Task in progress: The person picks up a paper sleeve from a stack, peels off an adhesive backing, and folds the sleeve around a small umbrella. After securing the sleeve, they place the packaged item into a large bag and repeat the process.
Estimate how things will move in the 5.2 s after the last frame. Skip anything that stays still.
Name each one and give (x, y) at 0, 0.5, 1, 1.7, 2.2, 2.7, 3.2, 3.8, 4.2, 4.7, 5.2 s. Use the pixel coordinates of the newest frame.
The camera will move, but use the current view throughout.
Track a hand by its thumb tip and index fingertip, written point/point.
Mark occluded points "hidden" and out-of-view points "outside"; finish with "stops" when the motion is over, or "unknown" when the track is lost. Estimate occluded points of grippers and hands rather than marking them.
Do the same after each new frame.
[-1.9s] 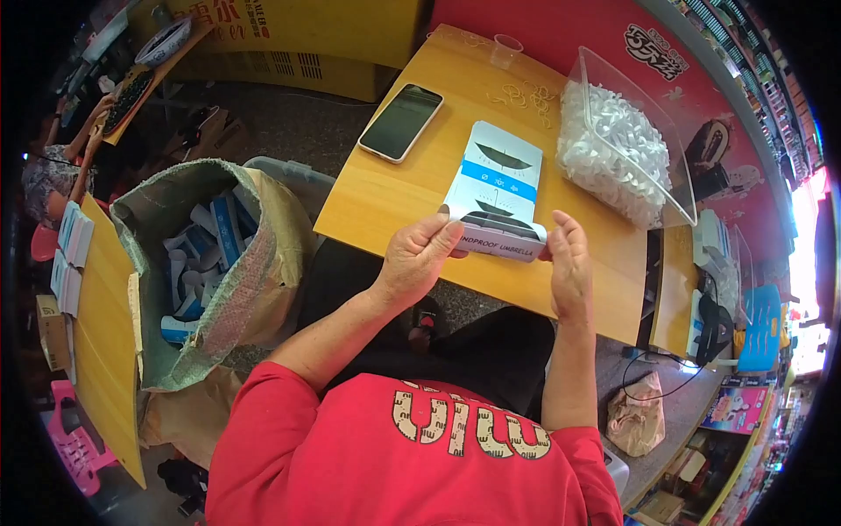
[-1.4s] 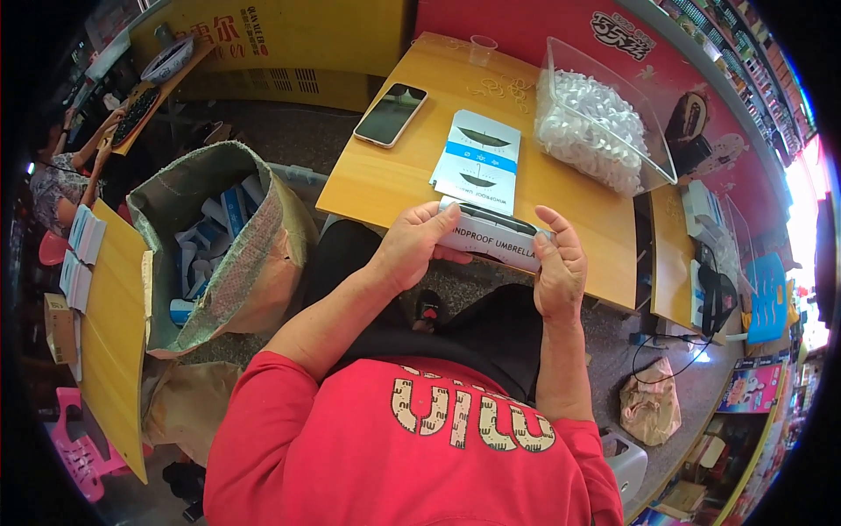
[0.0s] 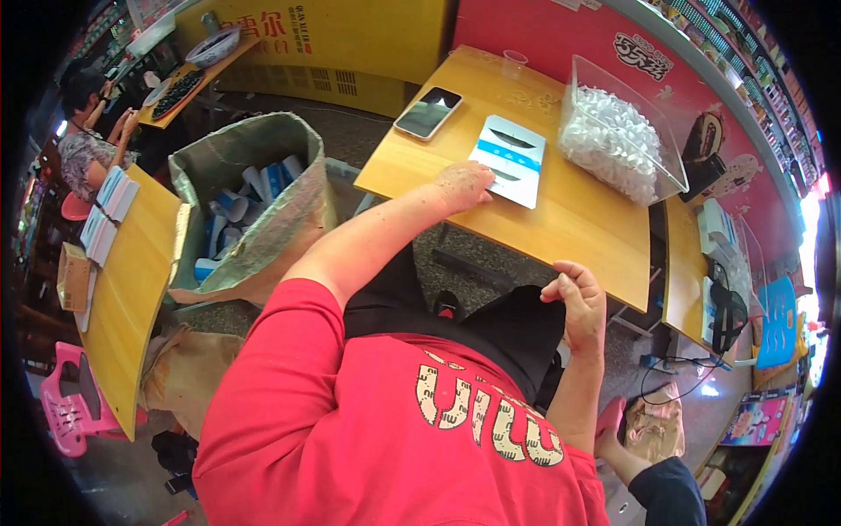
white and blue printed paper sleeve: (509, 159) (509, 162) (531, 235) (550, 250) (556, 240) (558, 234) (548, 234) stops
left hand: (485, 199)/(486, 184) (489, 189)/(487, 187) (496, 214)/(505, 226) (504, 256)/(516, 256) (508, 250)/(515, 255) (514, 263)/(518, 264) stops
right hand: (563, 278)/(555, 266) (549, 277)/(542, 268) (529, 274)/(527, 258) (519, 274)/(523, 260) (529, 267)/(531, 260) (529, 267)/(531, 265) (532, 265)/(531, 265) (530, 267)/(530, 267) (527, 267)/(527, 268) (526, 265)/(527, 263) (525, 262)/(525, 261)

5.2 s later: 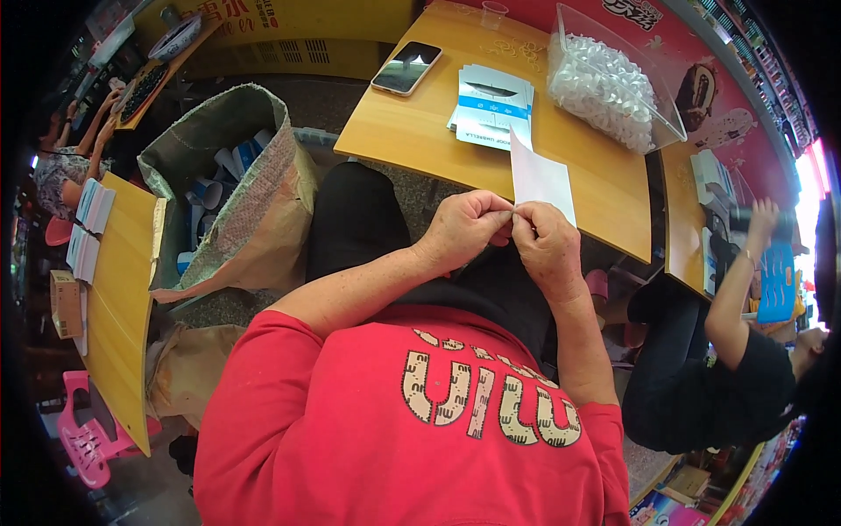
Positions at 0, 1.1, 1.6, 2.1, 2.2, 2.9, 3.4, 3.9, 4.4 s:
white and blue printed paper sleeve: (541, 181) (535, 187) (539, 184) (538, 188) (537, 187) (544, 192) (544, 188) (503, 247) (525, 265)
left hand: (508, 213)/(511, 217) (500, 218)/(506, 213) (505, 225)/(516, 216) (511, 225)/(517, 213) (510, 223)/(517, 211) (512, 228)/(519, 216) (507, 220)/(518, 224) (470, 223)/(492, 188) (488, 270)/(493, 272)
right hand: (522, 216)/(521, 215) (512, 228)/(515, 211) (510, 227)/(507, 215) (521, 224)/(522, 205) (523, 226)/(524, 206) (523, 226)/(522, 207) (560, 228)/(555, 207) (541, 310)/(545, 303) (549, 257)/(562, 229)

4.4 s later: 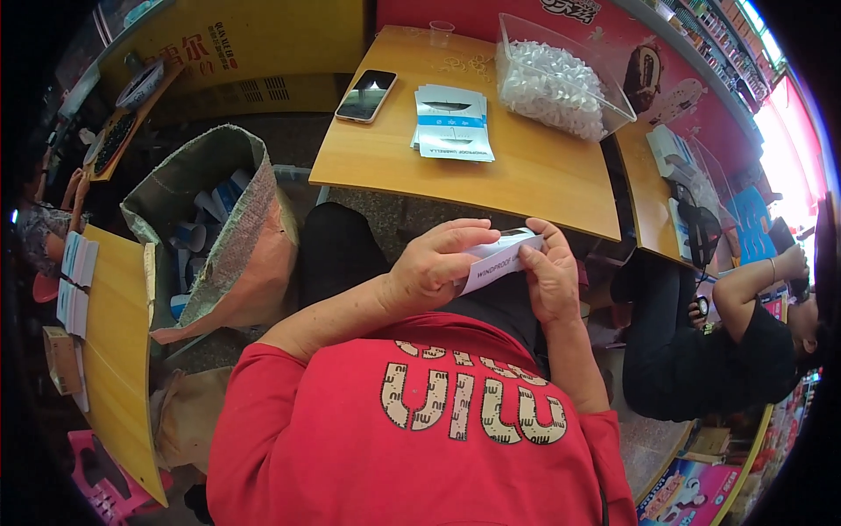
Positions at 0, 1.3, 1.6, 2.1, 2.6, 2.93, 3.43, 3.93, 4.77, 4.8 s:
white and blue printed paper sleeve: (501, 258) (493, 257) (490, 260) (487, 262) (486, 262) (485, 263) (484, 261) (481, 260) (467, 264) (468, 265)
left hand: (468, 268)/(473, 268) (462, 240)/(478, 252) (467, 254)/(477, 252) (476, 259)/(486, 267) (471, 264)/(483, 264) (468, 265)/(479, 263) (468, 268)/(480, 264) (470, 264)/(481, 260) (442, 244)/(451, 249) (443, 245)/(451, 250)
right hand: (522, 247)/(530, 221) (520, 264)/(531, 238) (519, 264)/(526, 242) (521, 268)/(527, 247) (519, 268)/(525, 247) (518, 270)/(523, 250) (519, 270)/(524, 253) (518, 265)/(523, 252) (524, 290)/(520, 275) (524, 293)/(519, 278)

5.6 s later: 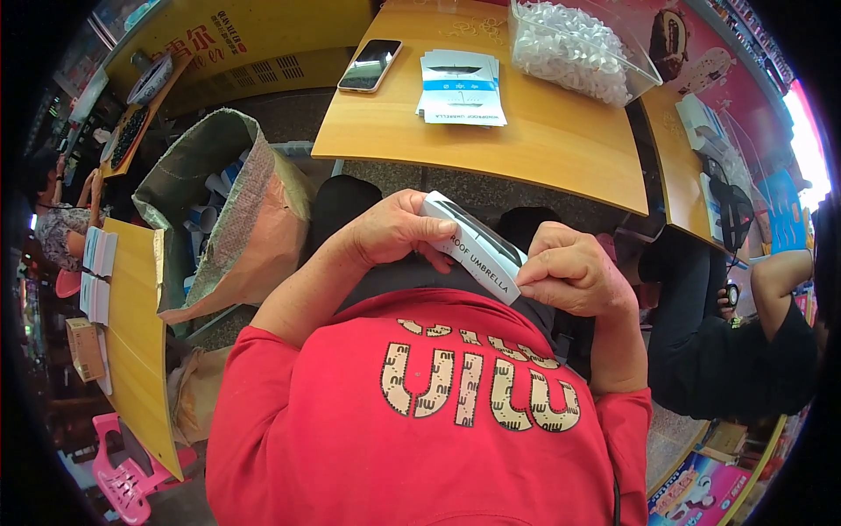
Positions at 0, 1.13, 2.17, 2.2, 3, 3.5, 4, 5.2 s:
white and blue printed paper sleeve: (474, 247) (457, 244) (468, 254) (472, 257) (491, 206) (471, 205) (479, 197) (321, 78)
small white adhesive backing strip: hidden hidden (484, 254) (480, 250) (504, 187) hidden hidden hidden
left hand: (451, 223)/(463, 228) (434, 213)/(452, 218) (450, 232)/(462, 236) (453, 237)/(464, 240) (467, 204)/(483, 198) (482, 227)/(486, 219) (456, 171)/(465, 186) (269, 95)/(283, 99)
right hand: (525, 292)/(526, 284) (513, 275)/(510, 272) (501, 246)/(498, 235) (497, 238)/(499, 231) (540, 191)/(549, 172) (486, 200)/(483, 197) (600, 18)/(601, 14) (534, 94)/(524, 82)

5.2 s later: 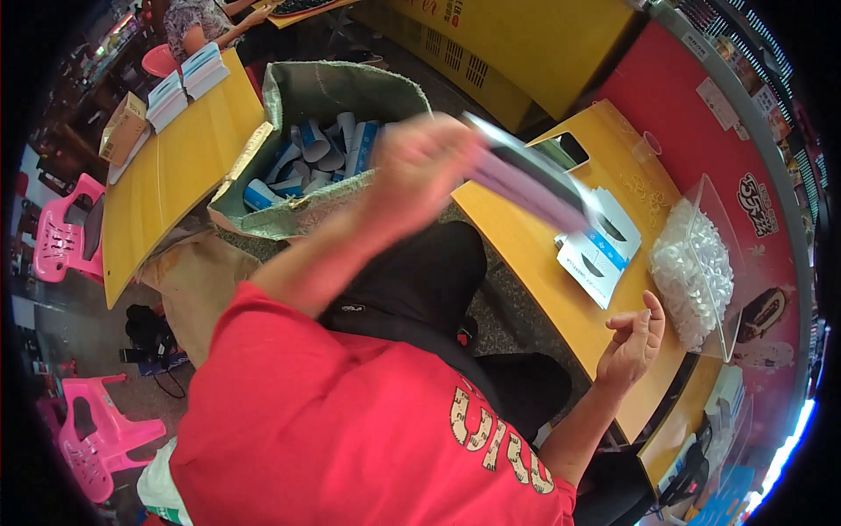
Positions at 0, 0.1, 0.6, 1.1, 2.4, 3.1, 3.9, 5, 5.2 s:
white and blue printed paper sleeve: (528, 175) (400, 108) hidden hidden hidden hidden hidden hidden hidden
white and blue printed paper sleeve: (602, 247) (602, 247) (602, 247) (638, 206) (607, 320) (609, 325) (546, 363) (565, 367) (564, 363)
left hand: (474, 143)/(480, 154) (315, 84)/(335, 87) (563, 266)/(567, 251) (608, 200)/(601, 202) (562, 333)/(560, 339) (563, 335)/(559, 344) (544, 341)/(565, 334) (544, 357)/(554, 331) (539, 361)/(541, 321)
right hand: (645, 312)/(647, 294) (637, 311)/(638, 294) (616, 341)/(617, 328) (609, 362)/(610, 351) (570, 337)/(571, 336) (575, 344)/(578, 341) (554, 426)/(561, 424) (598, 371)/(607, 367) (596, 375)/(606, 372)

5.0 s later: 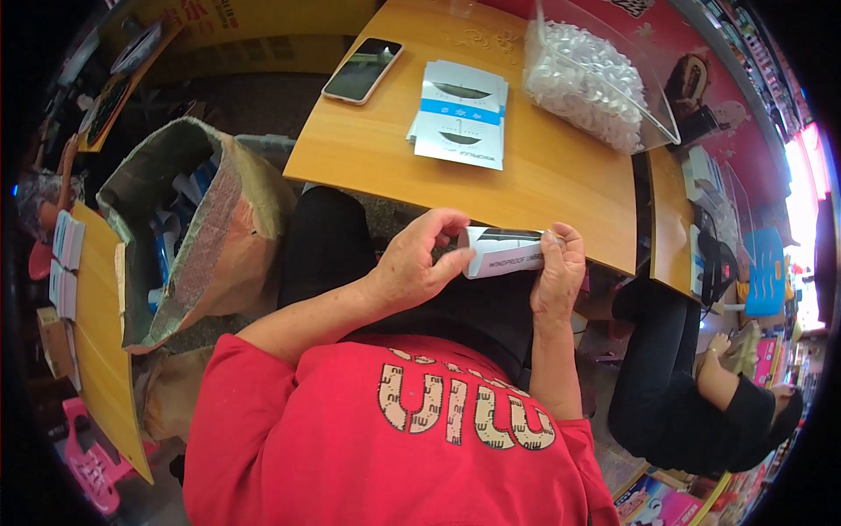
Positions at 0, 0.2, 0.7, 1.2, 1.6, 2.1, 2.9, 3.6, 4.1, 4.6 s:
white and blue printed paper sleeve: (506, 251) (504, 248) (501, 266) (470, 293) (453, 310) (455, 316) (435, 327) stops
left hand: (469, 258)/(464, 226) (469, 264)/(444, 226) (488, 274)/(493, 260) (441, 294)/(448, 281) (427, 321)/(441, 300) (434, 328)/(452, 320) (405, 309)/(422, 302) (403, 311)/(423, 306) (401, 301)/(419, 294) (409, 312)/(425, 304)
right hand: (544, 235)/(552, 224) (545, 239)/(554, 229) (541, 261)/(539, 255) (507, 310)/(516, 275) (492, 326)/(504, 299) (495, 330)/(510, 299) (500, 359)/(495, 350) (498, 376)/(495, 378) (492, 364)/(480, 356) (484, 379)/(480, 377)

